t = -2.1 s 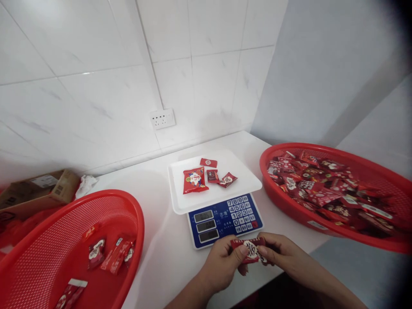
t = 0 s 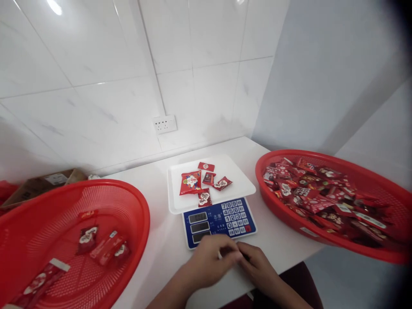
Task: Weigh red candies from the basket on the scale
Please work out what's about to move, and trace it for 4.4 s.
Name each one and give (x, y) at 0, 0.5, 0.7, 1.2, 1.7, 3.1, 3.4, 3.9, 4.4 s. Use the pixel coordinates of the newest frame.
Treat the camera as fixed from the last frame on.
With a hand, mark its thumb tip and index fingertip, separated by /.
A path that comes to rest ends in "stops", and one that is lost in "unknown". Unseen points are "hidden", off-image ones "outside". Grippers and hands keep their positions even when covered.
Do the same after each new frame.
small dark red square candy: (209, 179) (209, 179) (209, 179) (215, 170) (293, 182) hidden hidden hidden hidden
left hand: (240, 254)/(242, 259) (201, 186)/(204, 187) (209, 178)/(207, 181) (218, 172)/(219, 170) (300, 184)/(298, 185) (201, 190)/(204, 185) (164, 196)/(165, 192) (182, 192)/(182, 182) (198, 184)/(192, 167)
right hand: (230, 248)/(236, 263) (232, 250)/(239, 264) (234, 251)/(239, 264) stops

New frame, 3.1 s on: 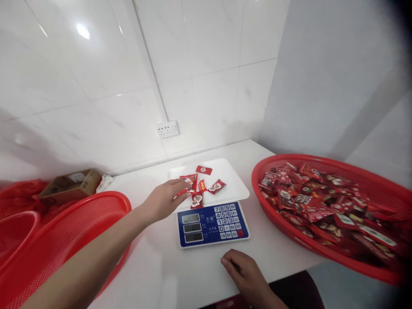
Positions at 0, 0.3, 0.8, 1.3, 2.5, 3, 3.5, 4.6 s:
large red snack packet: (189, 182) (189, 182) (189, 182) (192, 183) hidden (126, 222) stops
left hand: (188, 192)/(193, 188) (155, 196)/(159, 192) (175, 194)/(176, 184) (193, 187)/(189, 170) (187, 203)/(199, 199) unknown
right hand: (222, 257)/(225, 271) (220, 257)/(223, 271) (220, 257)/(224, 270) (221, 256)/(223, 269) (220, 256)/(223, 270) (220, 259)/(222, 271) (225, 195)/(213, 189) (196, 184)/(194, 181)

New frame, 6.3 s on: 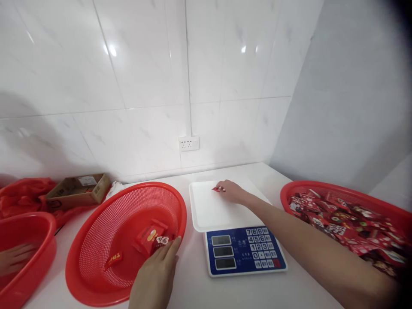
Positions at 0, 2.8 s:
right hand: (217, 191)/(213, 189) (265, 193)/(263, 191)

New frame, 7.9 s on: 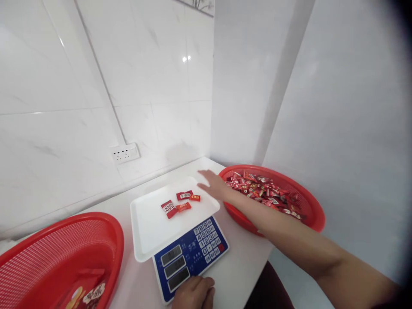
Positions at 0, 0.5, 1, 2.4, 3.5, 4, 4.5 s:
red and white patterned candy packet: hidden (237, 178) (218, 223) (196, 278) (185, 213) (179, 213) (177, 210)
right hand: (198, 185)/(196, 173) (240, 182)/(241, 183) (220, 212)/(221, 208) (193, 262)/(204, 273) (199, 216)/(194, 207) (182, 219)/(175, 210) (163, 232)/(159, 221)

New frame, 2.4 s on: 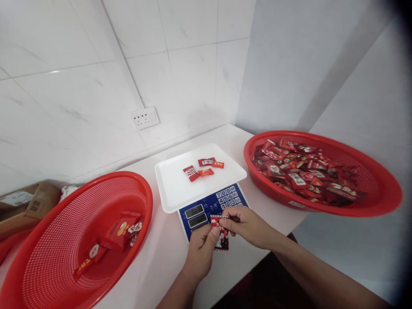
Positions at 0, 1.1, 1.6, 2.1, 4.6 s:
red and white patterned candy packet: (220, 233) (208, 177) (201, 177) stops
left hand: (219, 226)/(232, 233) (222, 230)/(224, 243) (228, 236)/(230, 247) (229, 239)/(231, 247) unknown
right hand: (217, 220)/(228, 230) (224, 180)/(218, 172) (205, 182)/(198, 174) (186, 192)/(182, 182) unknown

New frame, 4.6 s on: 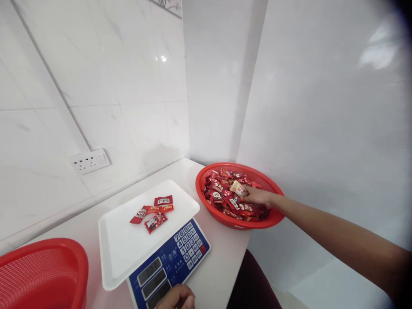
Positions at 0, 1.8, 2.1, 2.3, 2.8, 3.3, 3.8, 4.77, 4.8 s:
dark red packet with gold lettering: hidden (215, 188) (215, 188) (216, 188) (215, 184) (193, 298) (193, 298) (170, 216) (167, 214)

